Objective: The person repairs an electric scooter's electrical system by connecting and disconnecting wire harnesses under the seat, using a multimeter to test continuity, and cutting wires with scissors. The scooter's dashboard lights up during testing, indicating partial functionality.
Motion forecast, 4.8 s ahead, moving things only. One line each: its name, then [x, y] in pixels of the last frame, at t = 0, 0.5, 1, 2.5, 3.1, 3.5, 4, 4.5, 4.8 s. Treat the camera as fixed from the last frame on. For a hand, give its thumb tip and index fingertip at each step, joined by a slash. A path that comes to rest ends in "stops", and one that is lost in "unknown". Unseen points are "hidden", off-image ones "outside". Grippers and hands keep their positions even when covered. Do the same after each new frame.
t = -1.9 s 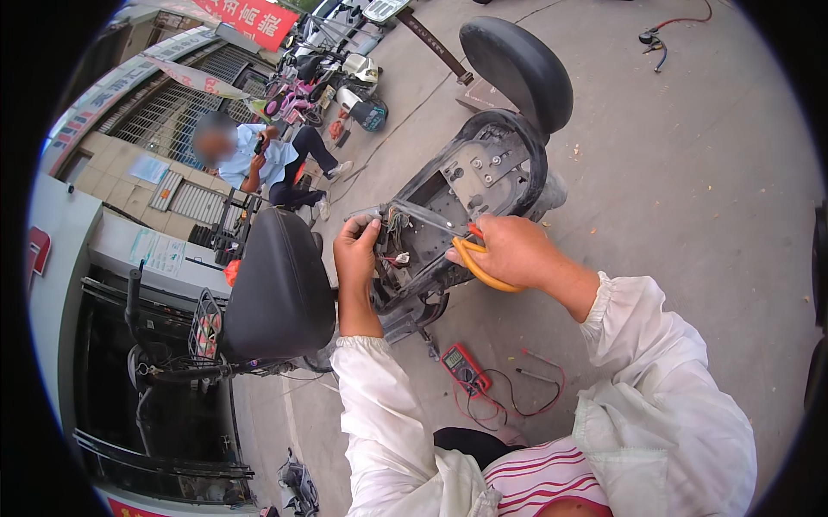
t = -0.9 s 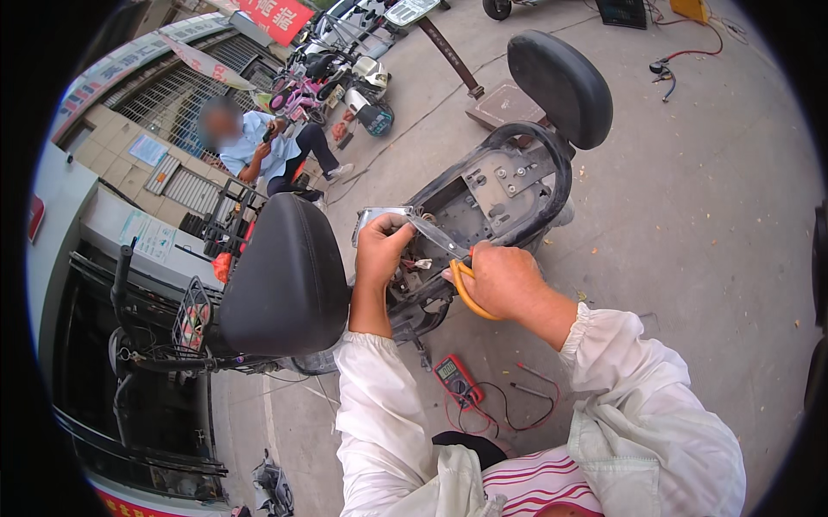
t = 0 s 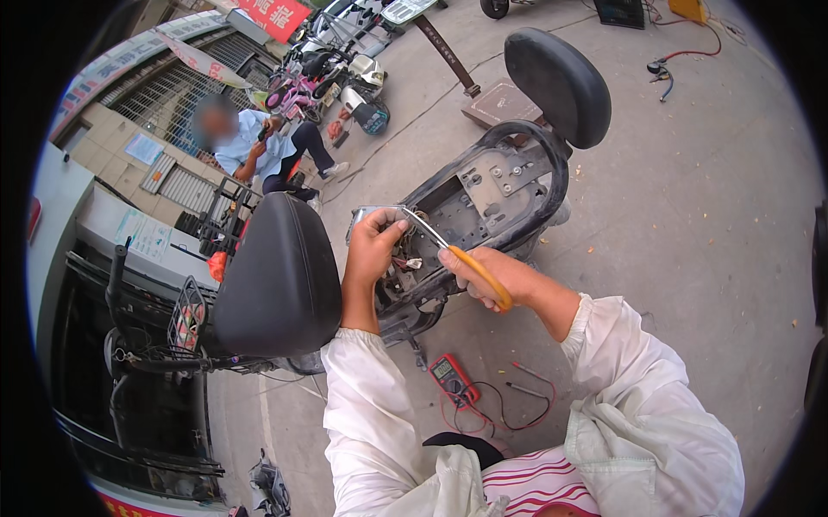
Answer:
scissors with orange and red handles: [455, 253] [453, 261] [456, 258] [539, 227] [531, 224] [523, 234] [467, 250] [440, 248] [441, 249]
bundle of coloured wires: [409, 222] [411, 220] [415, 218] [425, 219] [425, 222] [419, 224] [416, 213] [420, 210] [421, 208]
left hand: [405, 222]/[409, 220] [408, 223]/[408, 222] [409, 224]/[407, 223] [425, 233]/[426, 227] [471, 269]/[465, 249] [431, 238]/[420, 232] [425, 215]/[424, 212] [426, 211]/[430, 206] [429, 214]/[432, 208]
right hand: [440, 253]/[470, 289] [435, 276]/[477, 280] [435, 276]/[477, 275] [530, 237]/[553, 264] [506, 243]/[540, 246] [511, 259]/[549, 235] [494, 260]/[520, 225] [484, 251]/[507, 213] [480, 255]/[509, 220]

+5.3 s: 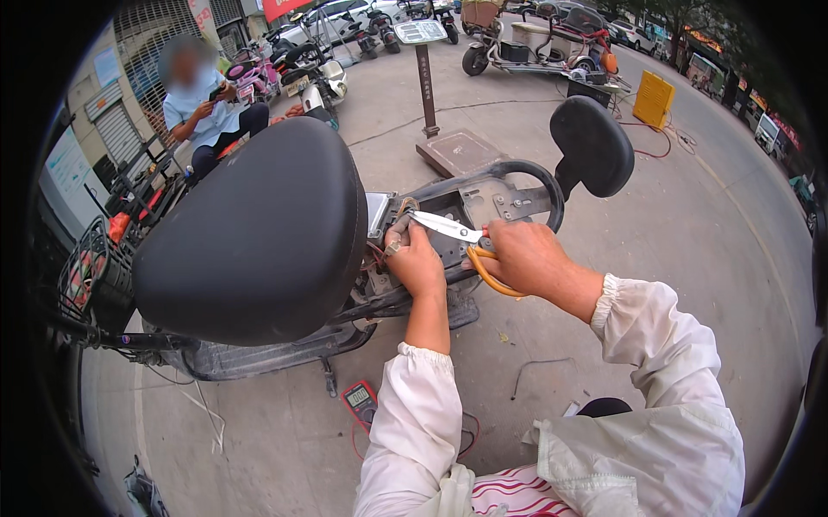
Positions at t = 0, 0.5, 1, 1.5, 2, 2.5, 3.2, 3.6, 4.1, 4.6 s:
scissors with orange and red handles: [479, 239] [476, 245] [474, 240] [493, 266] [530, 396] stops
right hand: [469, 265]/[502, 246] [466, 270]/[498, 254] [461, 245]/[504, 274] [485, 295]/[527, 293] [484, 298]/[481, 288] [430, 229]/[420, 218] [412, 239]/[406, 218] [419, 220]/[422, 216] [420, 221]/[418, 220] [421, 230]/[420, 221]

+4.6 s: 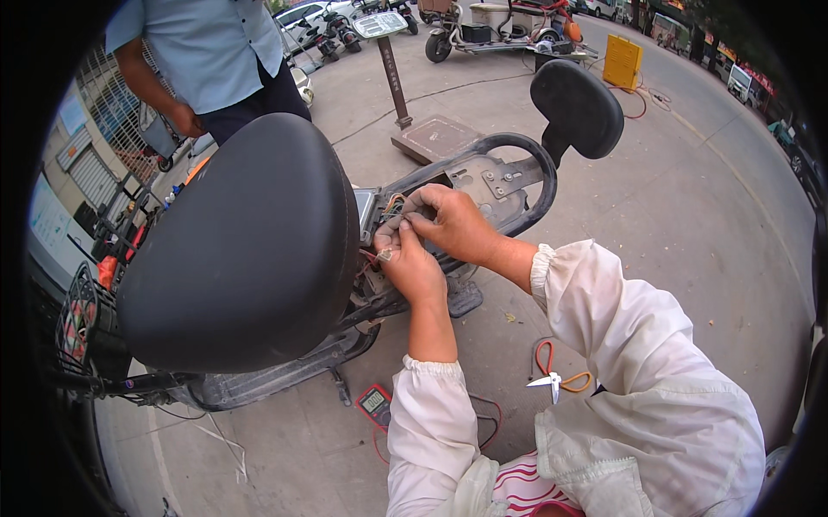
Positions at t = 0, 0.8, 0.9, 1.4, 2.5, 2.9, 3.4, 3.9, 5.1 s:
left hand: [401, 221]/[401, 217] [399, 222]/[399, 217] [398, 223]/[399, 217] [398, 223]/[402, 215] [389, 230]/[402, 215] [388, 230]/[402, 214] [391, 231]/[404, 217] [392, 232]/[402, 218] [386, 235]/[402, 221]
right hand: [414, 219]/[412, 209] [410, 212]/[414, 215] [413, 217]/[418, 223] [420, 230]/[410, 214] [417, 229]/[413, 213] [409, 223]/[415, 217] [406, 215]/[405, 228] [414, 223]/[415, 217] [406, 219]/[409, 221]

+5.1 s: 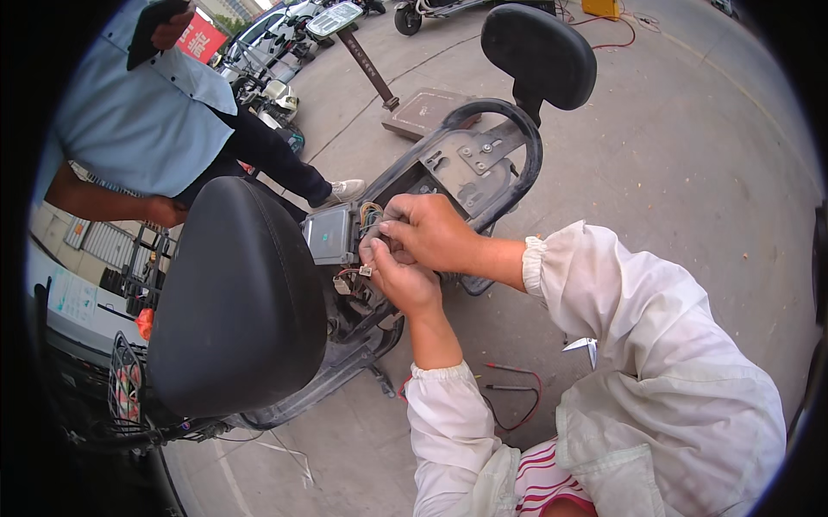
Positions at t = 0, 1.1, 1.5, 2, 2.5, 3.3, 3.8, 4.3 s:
bundle of coloured wires: [371, 217] [343, 245] [350, 240] [369, 238] hidden hidden hidden hidden
black electric scooter: [339, 317] [339, 317] [339, 317] [339, 317] [339, 317] [182, 394] [170, 386] [165, 388]
left hand: [366, 246]/[380, 226] [327, 261]/[332, 262] [333, 257]/[339, 258] [403, 291]/[385, 283] [196, 478]/[210, 448] unknown
right hand: [380, 226]/[385, 226] [495, 153]/[489, 154] [494, 153]/[488, 154] [481, 190]/[477, 193] [547, 183]/[541, 181] unknown

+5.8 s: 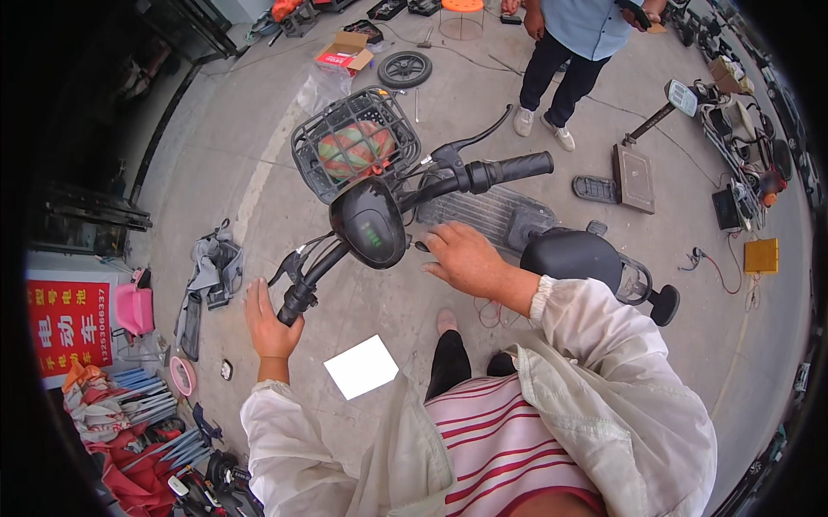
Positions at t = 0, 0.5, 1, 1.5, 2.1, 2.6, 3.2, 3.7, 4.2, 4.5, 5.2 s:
left hand: [295, 313]/[263, 279] [295, 314]/[263, 281] [297, 317]/[264, 283] [302, 325]/[268, 293] [299, 329]/[267, 294] [303, 320]/[269, 288] [300, 321]/[266, 290] [302, 325]/[267, 294] [302, 322]/[268, 290] [303, 322]/[269, 291] [285, 321]/[255, 298]
right hand: [430, 265]/[430, 239] [421, 257]/[431, 259] [426, 266]/[432, 245] [459, 224]/[455, 190] [460, 165]/[487, 141] [432, 256]/[428, 226] [423, 259]/[437, 245] [444, 225]/[449, 188] [493, 186]/[489, 176] [488, 169]/[488, 163] [454, 177]/[465, 175]

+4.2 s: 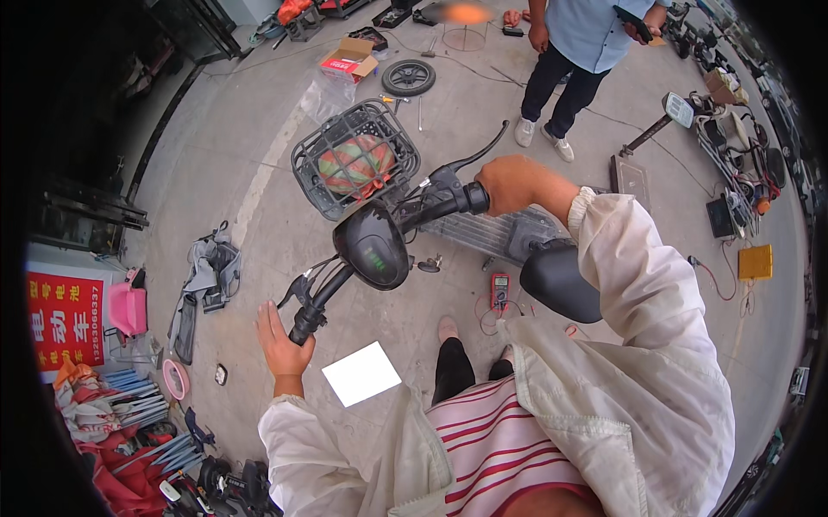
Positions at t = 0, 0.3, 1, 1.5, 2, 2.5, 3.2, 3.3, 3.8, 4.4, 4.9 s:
black electric scooter: [505, 235] [506, 242] [543, 224] [546, 216] [544, 215] [541, 220] [537, 218] [535, 218] [540, 214] stops
left hand: [304, 334]/[271, 303] [305, 334]/[272, 303] [287, 331]/[258, 309] [294, 333]/[259, 305] [295, 336]/[266, 305] [294, 335]/[279, 335] [290, 341]/[274, 340] [291, 344]/[268, 336] [298, 341]/[257, 317] [296, 341]/[256, 318] [297, 337]/[263, 312]
right hand: [494, 209]/[491, 198] [491, 192]/[491, 187] [458, 200]/[468, 199] [450, 202]/[460, 200] [446, 199]/[452, 192] [461, 215]/[456, 203] [459, 219]/[452, 204] [458, 214]/[451, 203] [453, 201]/[458, 198] stops

